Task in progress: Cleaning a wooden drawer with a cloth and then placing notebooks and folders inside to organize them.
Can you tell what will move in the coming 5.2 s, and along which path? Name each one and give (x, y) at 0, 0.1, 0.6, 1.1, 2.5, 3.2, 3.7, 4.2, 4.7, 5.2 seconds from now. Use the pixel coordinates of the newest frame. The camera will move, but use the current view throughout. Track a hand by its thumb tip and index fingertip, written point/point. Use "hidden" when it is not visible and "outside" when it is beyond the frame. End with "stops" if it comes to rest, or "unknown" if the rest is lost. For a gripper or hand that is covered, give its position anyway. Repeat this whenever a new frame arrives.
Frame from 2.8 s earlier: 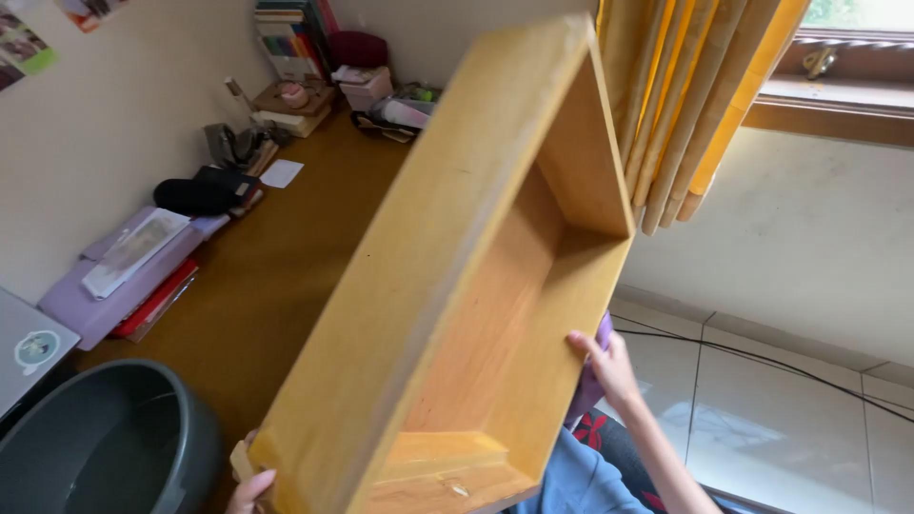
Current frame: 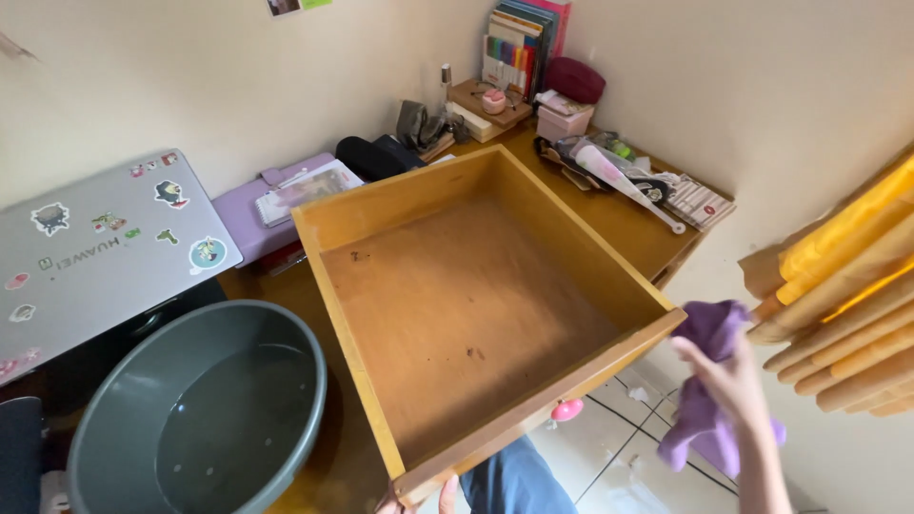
purple cloth: (710, 385) (690, 408) (667, 380) (685, 431) outside outside outside outside outside outside
right hand: (679, 337)/(699, 321) (660, 350)/(680, 329) (660, 343)/(682, 325) (728, 385)/(709, 380) (841, 506)/(814, 500) (818, 486)/(782, 477) (857, 508)/(813, 494) (835, 501)/(786, 510) (791, 489)/(767, 485) (843, 507)/(814, 491)

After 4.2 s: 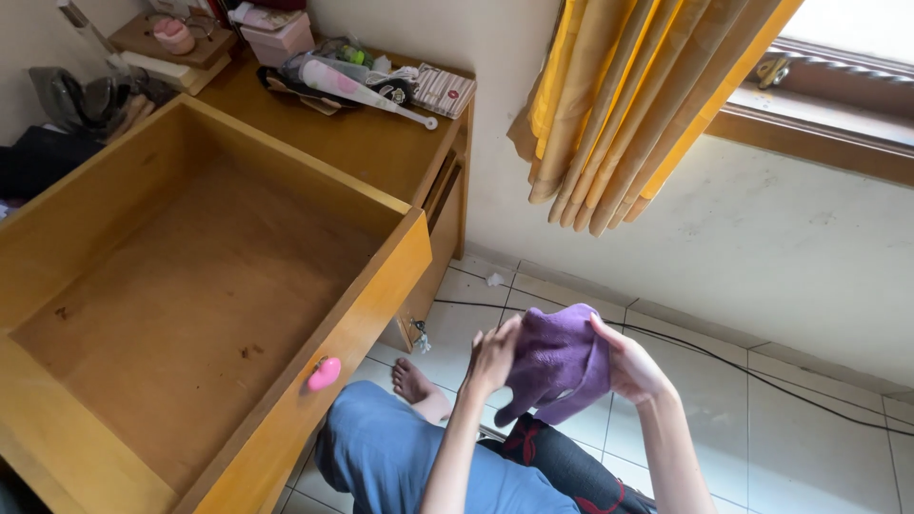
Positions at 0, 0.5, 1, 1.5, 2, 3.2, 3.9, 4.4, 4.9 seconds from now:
purple cloth: (557, 360) (565, 353) (569, 351) (560, 360) (559, 358) (564, 337) (559, 348) (560, 354) (549, 357)
left hand: (520, 325)/(525, 318) (562, 323)/(568, 297) (494, 322)/(477, 303) (573, 327)/(561, 285) (579, 325)/(572, 321) (559, 345)/(543, 318) (601, 333)/(610, 292) (532, 320)/(533, 328) (538, 323)/(536, 329)
right hand: (593, 310)/(567, 333) (570, 315)/(559, 319) (603, 309)/(588, 306) (588, 317)/(568, 315) (580, 321)/(570, 317) (606, 317)/(586, 310) (593, 319)/(573, 301) (593, 318)/(584, 326) (564, 320)/(564, 336)

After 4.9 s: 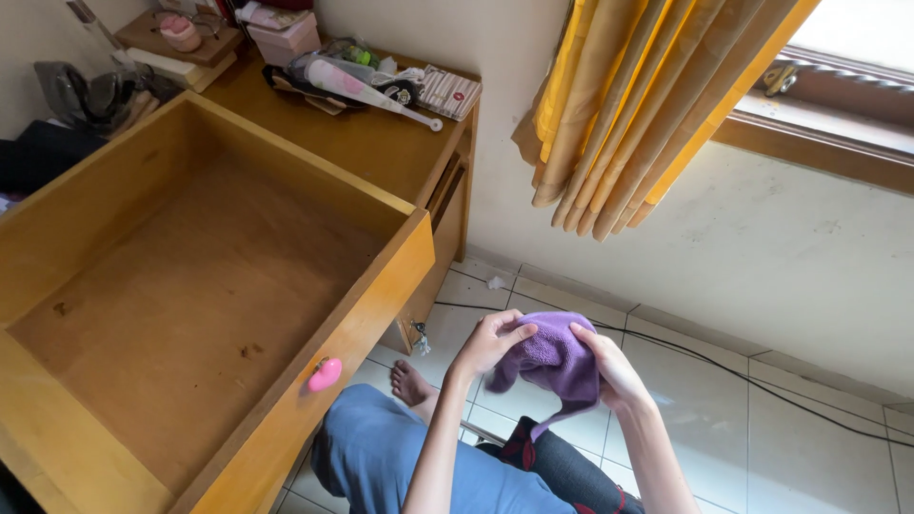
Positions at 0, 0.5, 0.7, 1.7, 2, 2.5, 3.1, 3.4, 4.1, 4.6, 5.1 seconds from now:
purple cloth: (550, 361) (531, 370) (533, 357) (550, 359) (554, 358) (554, 361) (549, 362) (547, 362) (560, 364) (552, 357) (560, 366)
left hand: (540, 328)/(538, 333) (550, 322)/(541, 315) (505, 323)/(496, 321) (530, 343)/(524, 342) (528, 347)/(524, 348) (534, 349)/(528, 345) (513, 338)/(513, 340) (500, 329)/(493, 331) (547, 347)/(544, 343) (501, 342)/(478, 307) (542, 339)/(535, 334)
right hand: (566, 325)/(565, 341) (531, 351)/(533, 341) (540, 329)/(541, 324) (552, 336)/(553, 331) (552, 339)/(553, 331) (555, 338)/(557, 330) (557, 338)/(557, 332) (560, 332)/(559, 337) (554, 330)/(556, 338) (565, 327)/(564, 327) (560, 336)/(559, 332)

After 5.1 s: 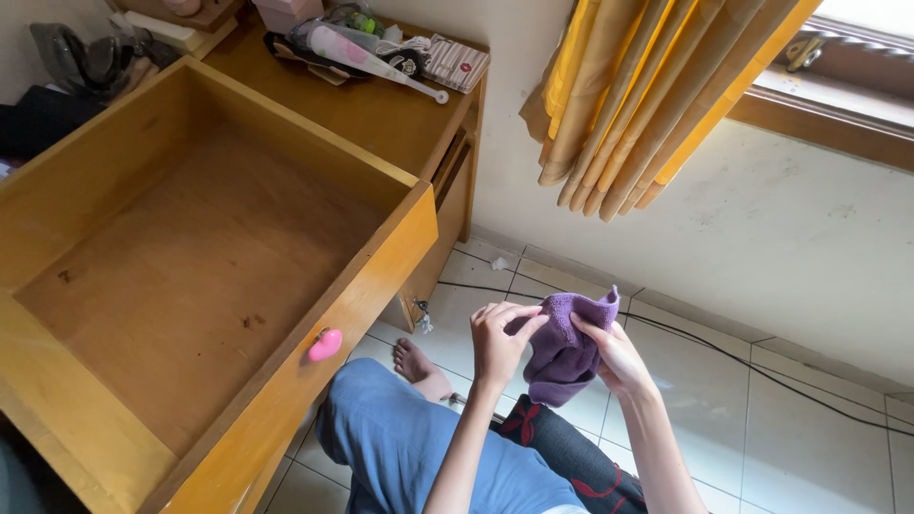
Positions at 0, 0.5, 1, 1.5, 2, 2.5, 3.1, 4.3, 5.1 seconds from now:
left hand: (549, 317)/(542, 312) (548, 318)/(542, 315) (507, 305)/(500, 281) (555, 318)/(551, 313) (540, 305)/(539, 305) (555, 319)/(547, 309) (550, 328)/(541, 321) (534, 316)/(522, 315) (534, 312)/(527, 317)
right hand: (567, 315)/(566, 311) (566, 316)/(562, 312) (570, 312)/(568, 310) (569, 310)/(566, 313) (570, 310)/(568, 310) (568, 303)/(566, 308) (574, 300)/(567, 304) (585, 304)/(574, 307) (577, 304)/(569, 307)

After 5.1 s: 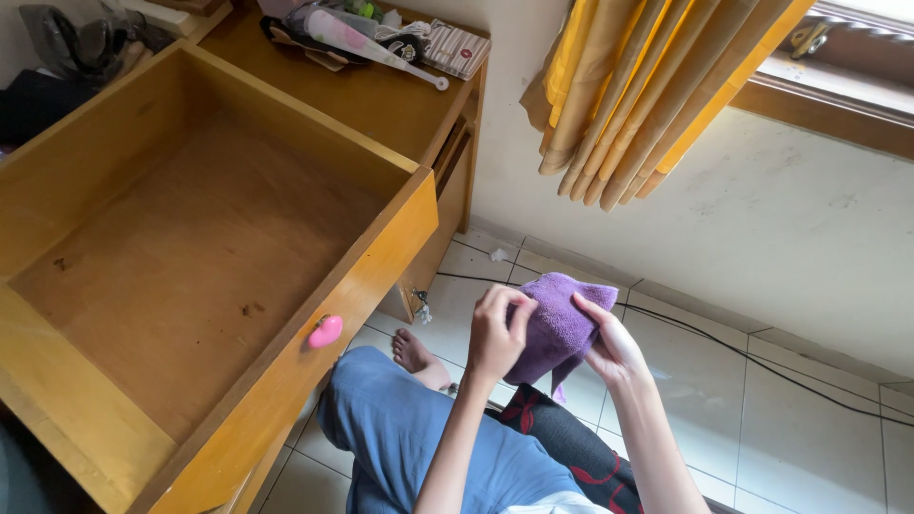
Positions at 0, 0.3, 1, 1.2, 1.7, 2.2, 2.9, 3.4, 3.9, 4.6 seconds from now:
purple cloth: (554, 328) (556, 327) (549, 333) (550, 330) (561, 327) (547, 330) (554, 338) (573, 325) (584, 327) (574, 326)
left hand: (533, 301)/(526, 306) (528, 298)/(511, 295) (540, 295)/(541, 298) (512, 281)/(519, 284) (545, 302)/(542, 295) (500, 284)/(506, 278) (562, 316)/(549, 305) (564, 308)/(560, 270) (577, 310)/(571, 271) (543, 310)/(515, 275)
right hand: (576, 293)/(568, 296) (571, 298)/(568, 296) (554, 310)/(555, 306) (573, 303)/(571, 298) (576, 305)/(575, 298) (580, 307)/(577, 303) (570, 300)/(566, 303) (595, 281)/(574, 291) (619, 290)/(581, 275) (623, 286)/(591, 282)

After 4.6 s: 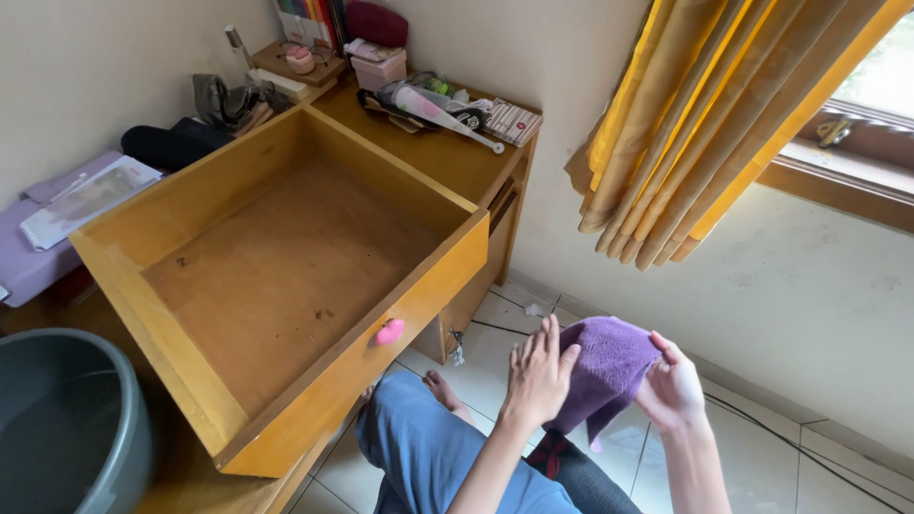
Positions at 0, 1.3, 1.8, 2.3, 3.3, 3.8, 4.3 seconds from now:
purple cloth: (603, 368) (583, 371) (587, 381) (566, 377) (573, 381) (589, 382) (586, 376)
left hand: (575, 344)/(551, 313) (590, 336)/(586, 344) (584, 341)/(583, 354) (584, 336)/(578, 346) (568, 347)/(550, 317) (590, 374)/(583, 330) (595, 376)/(588, 327)
right hand: (652, 334)/(621, 327) (603, 344)/(607, 344) (598, 339)/(597, 350) (571, 367)/(594, 382) (586, 347)/(575, 359) (591, 338)/(565, 348) (602, 339)/(588, 343)

